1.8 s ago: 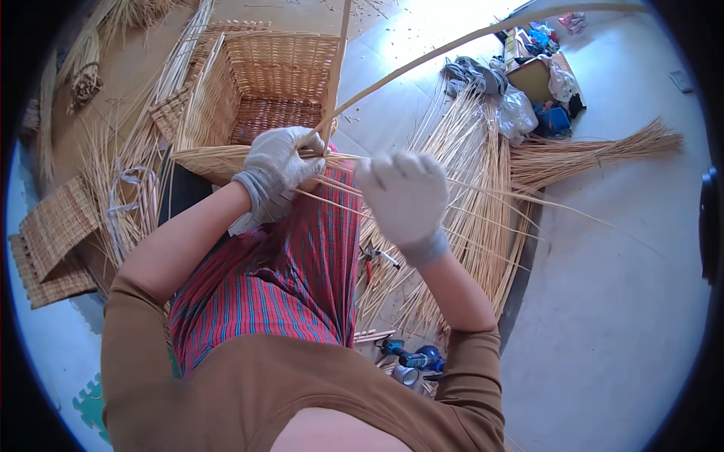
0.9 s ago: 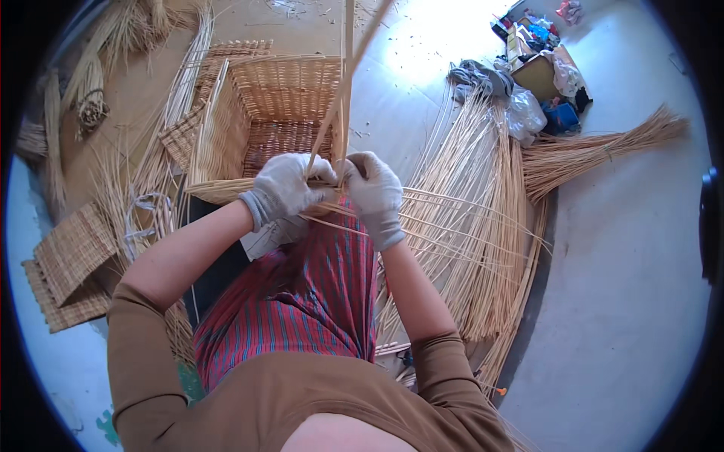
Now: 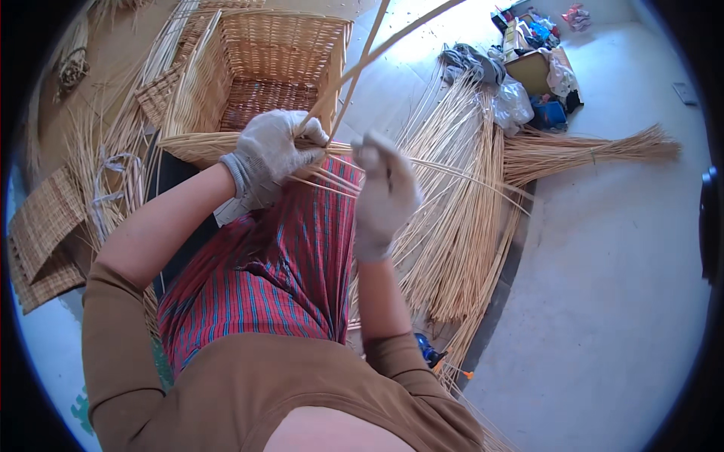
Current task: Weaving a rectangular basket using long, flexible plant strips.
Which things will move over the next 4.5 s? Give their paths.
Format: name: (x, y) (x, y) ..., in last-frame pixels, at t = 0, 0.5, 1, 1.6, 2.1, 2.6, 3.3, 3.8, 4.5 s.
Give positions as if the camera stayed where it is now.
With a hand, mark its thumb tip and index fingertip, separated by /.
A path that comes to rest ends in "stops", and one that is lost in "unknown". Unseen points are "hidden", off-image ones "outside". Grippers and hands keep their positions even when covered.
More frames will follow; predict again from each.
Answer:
rectangular wicker basket: (260, 88) (259, 86) (266, 80) (288, 82) (283, 70) (284, 74) (295, 70) (271, 81) (258, 85)
left hand: (317, 152)/(317, 140) (320, 156)/(319, 143) (313, 106)/(339, 84) (355, 84)/(368, 83) (289, 123)/(317, 119) (292, 106)/(300, 104) (307, 126)/(294, 140) (285, 165)/(300, 138) (312, 158)/(317, 143)
right hand: (372, 153)/(369, 139) (322, 125)/(338, 98) (316, 130)/(334, 127) (328, 123)/(341, 126) (335, 102)/(334, 110) (305, 132)/(324, 134) (291, 149)/(317, 148) (322, 121)/(342, 123) (423, 149)/(431, 140)

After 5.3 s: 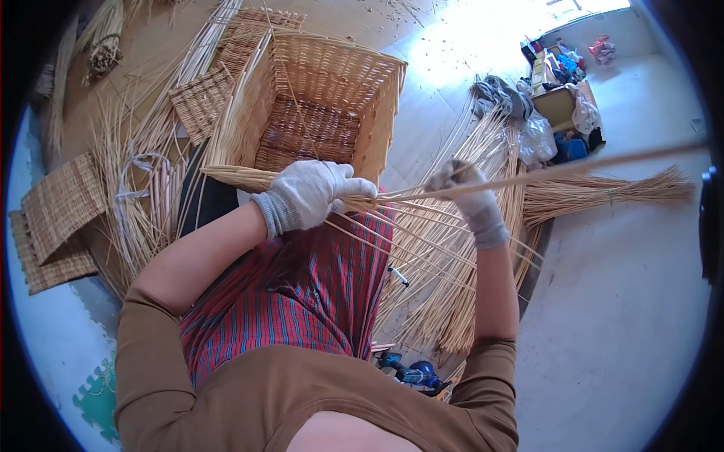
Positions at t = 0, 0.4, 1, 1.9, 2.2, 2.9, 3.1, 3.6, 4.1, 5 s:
rectangular wicker basket: (308, 118) (310, 114) (305, 110) (312, 122) (307, 123) (306, 129) (306, 129) (307, 133) (314, 132) (307, 127)
left hand: (338, 207)/(367, 194) (342, 210)/(364, 198) (363, 212)/(361, 202) (361, 226)/(361, 222) (364, 223)/(360, 213) (356, 223)/(368, 218) (354, 227)/(362, 225) (340, 116)/(329, 90) (317, 83)/(321, 57) (339, 163)/(352, 163)
right hand: (430, 178)/(442, 178) (346, 144)/(342, 135) (400, 78)/(400, 73) (400, 122)/(402, 104) (394, 143)/(389, 128) (383, 181)/(375, 156) (368, 191)/(374, 176) (410, 199)/(412, 186) (296, 234)/(302, 194) (289, 239)/(288, 205)

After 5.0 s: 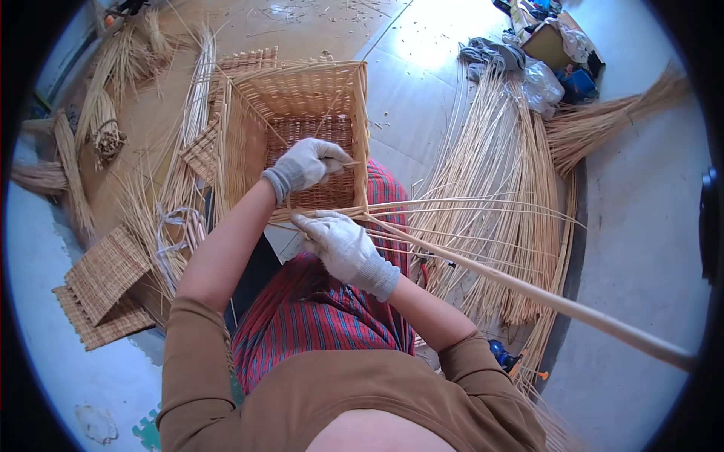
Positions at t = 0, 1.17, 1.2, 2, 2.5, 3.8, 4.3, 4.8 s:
left hand: (340, 166)/(352, 162) (352, 209)/(363, 197) (354, 207)/(365, 194) (362, 216)/(354, 206) (372, 182)/(363, 180) (353, 216)/(358, 209) (357, 216)/(360, 207) (359, 217)/(364, 211)
right hand: (307, 244)/(298, 214) (414, 131)/(415, 130) (418, 130)/(419, 128) (418, 95)/(403, 99) (410, 88)/(398, 92) (376, 106)/(374, 108) (377, 133)/(374, 135) (406, 137)/(405, 138)

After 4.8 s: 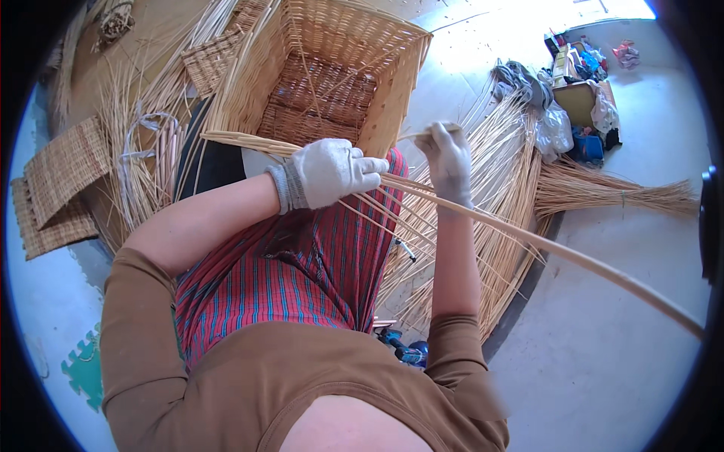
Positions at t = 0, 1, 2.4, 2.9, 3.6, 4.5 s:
rectangular wicker basket: (316, 86) (315, 85) (333, 80) (336, 82) (316, 104) (311, 103)
left hand: (362, 184)/(368, 180) (355, 185)/(363, 179) (361, 173)/(352, 163) (366, 181)/(363, 170) (331, 211)/(328, 200) (335, 215)/(353, 189)
right hand: (436, 124)/(434, 124) (412, 116)/(406, 114) (405, 202)/(401, 194) (375, 108)/(376, 128) (364, 244)/(367, 229) (386, 134)/(390, 110)

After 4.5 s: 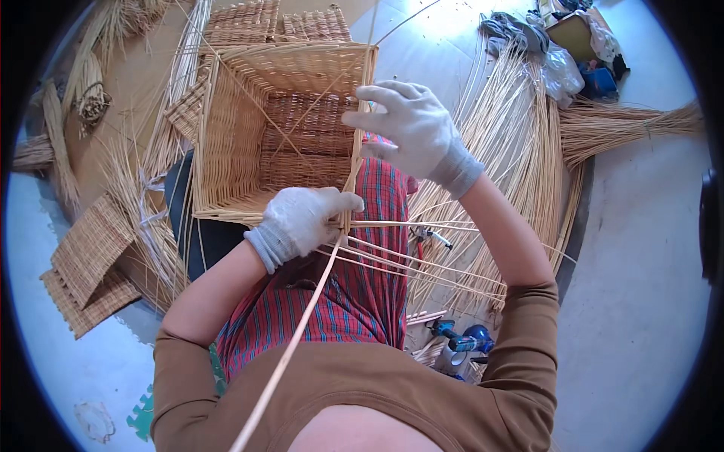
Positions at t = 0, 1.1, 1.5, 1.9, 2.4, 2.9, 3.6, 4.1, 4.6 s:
left hand: (344, 236)/(354, 206) (344, 241)/(352, 209) (337, 184)/(341, 167) (352, 136)/(349, 146) (360, 160)/(363, 147) (352, 157)/(359, 149) (338, 151)/(341, 150) (358, 151)/(349, 144) (341, 179)/(332, 162)
right hand: (367, 142)/(363, 115) (375, 157)/(393, 145) (377, 135)/(391, 136) (361, 173)/(358, 158) (285, 181)/(257, 143) (372, 159)/(377, 156) (344, 163)/(358, 141) (363, 160)/(366, 143) (373, 150)/(372, 143)

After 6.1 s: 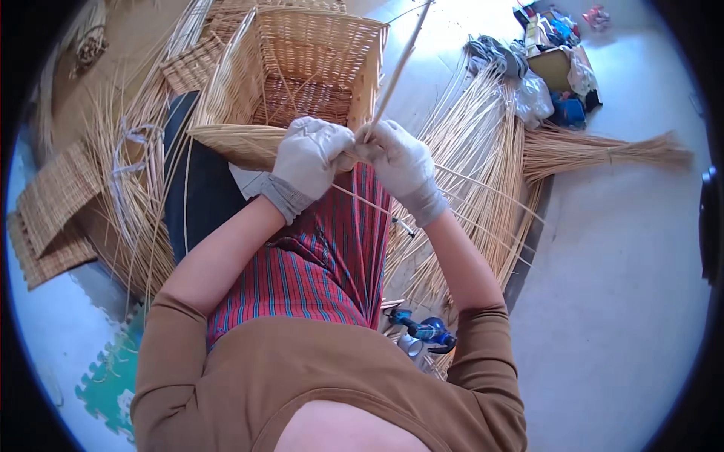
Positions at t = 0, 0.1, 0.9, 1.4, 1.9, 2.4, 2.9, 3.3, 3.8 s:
rectangular wicker basket: (296, 86) (294, 89) (292, 104) (300, 100) (300, 97) (300, 99) (303, 98) (304, 97) (300, 93)
left hand: (349, 154)/(351, 143) (348, 152)/(349, 142) (362, 142)/(354, 136) (362, 159)/(357, 134) (368, 163)/(363, 118) (369, 164)/(368, 119) (365, 159)/(362, 125) (357, 123)/(356, 105) (323, 99)/(344, 93)
right hand: (364, 148)/(364, 137) (363, 143)/(364, 134) (359, 157)/(370, 153) (413, 18)/(406, 15) (395, 39)/(400, 38) (393, 65)/(398, 47) (349, 78)/(355, 76) (313, 146)/(363, 114) (273, 165)/(302, 125)

